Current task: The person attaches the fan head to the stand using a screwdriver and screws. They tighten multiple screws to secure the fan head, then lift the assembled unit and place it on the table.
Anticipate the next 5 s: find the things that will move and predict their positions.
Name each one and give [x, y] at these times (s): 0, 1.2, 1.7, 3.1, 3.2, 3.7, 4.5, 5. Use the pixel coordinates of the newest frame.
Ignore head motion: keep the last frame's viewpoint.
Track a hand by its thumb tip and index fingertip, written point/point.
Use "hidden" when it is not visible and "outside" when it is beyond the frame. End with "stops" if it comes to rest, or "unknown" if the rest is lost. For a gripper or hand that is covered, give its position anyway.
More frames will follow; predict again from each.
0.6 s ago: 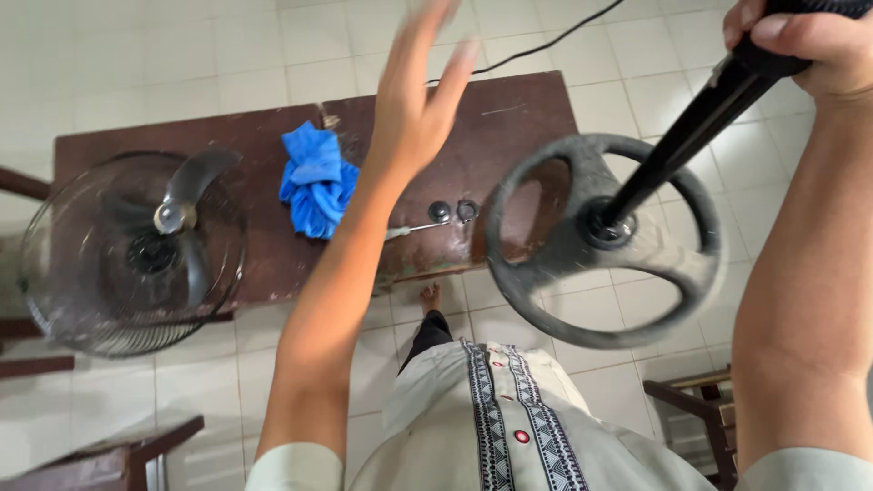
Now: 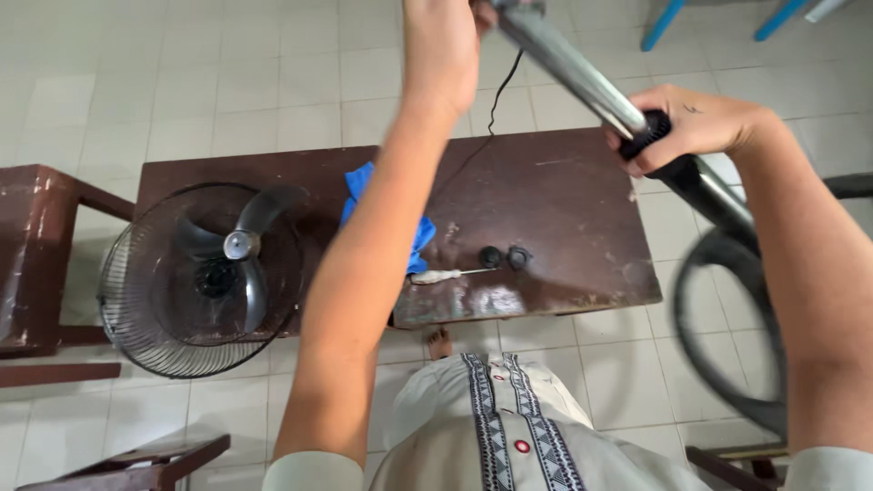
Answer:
black pedestal fan stand with motor: [649, 139] [546, 194] [556, 206] [529, 195] [534, 195] [537, 185] [530, 191] [530, 189]
gray three-blade fan propeller: [240, 244] [240, 244] [240, 244] [240, 244] [240, 244] [238, 231] [245, 170] [482, 121]
right hand: [632, 172]/[615, 152] [505, 209]/[533, 208] [519, 224]/[537, 219] [412, 227]/[387, 202] [411, 228]/[387, 201] [412, 223]/[394, 194] [414, 232]/[410, 201] [403, 238]/[405, 211]

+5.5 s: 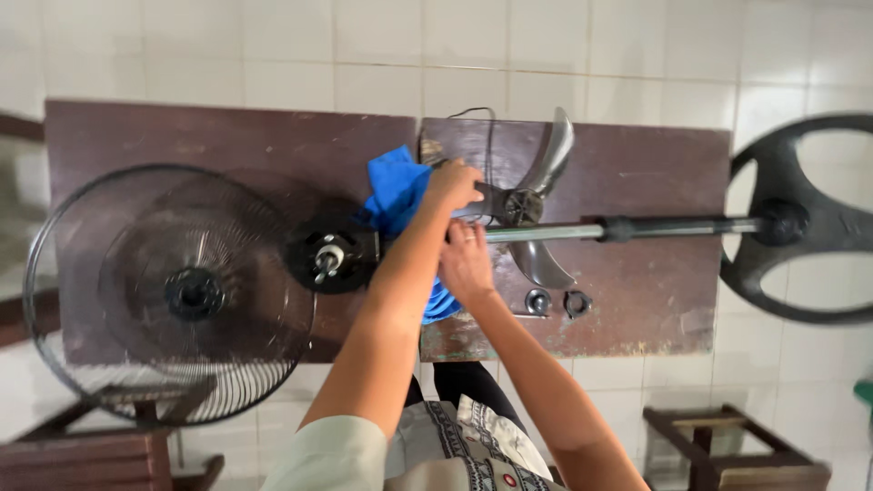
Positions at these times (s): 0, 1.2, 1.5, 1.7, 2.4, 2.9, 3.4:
black pedestal fan stand with motor: [614, 229] [623, 252] stops
gray three-blade fan propeller: [521, 206] [526, 229] stops
black wire rear fan grille: [191, 293] [181, 298] [159, 276] [312, 282] [352, 272] [350, 272] [344, 273]
left hand: [480, 200]/[479, 183] [235, 295]/[197, 279] [214, 316]/[205, 288] [318, 318]/[330, 301] [343, 317]/[357, 309] [344, 295]/[340, 301] [341, 298]/[332, 301]
right hand: [440, 256]/[436, 230] [458, 254]/[464, 216] [453, 257]/[457, 219] [455, 261]/[458, 223] [452, 260]/[461, 217] [452, 259]/[461, 218] [454, 267]/[461, 226]

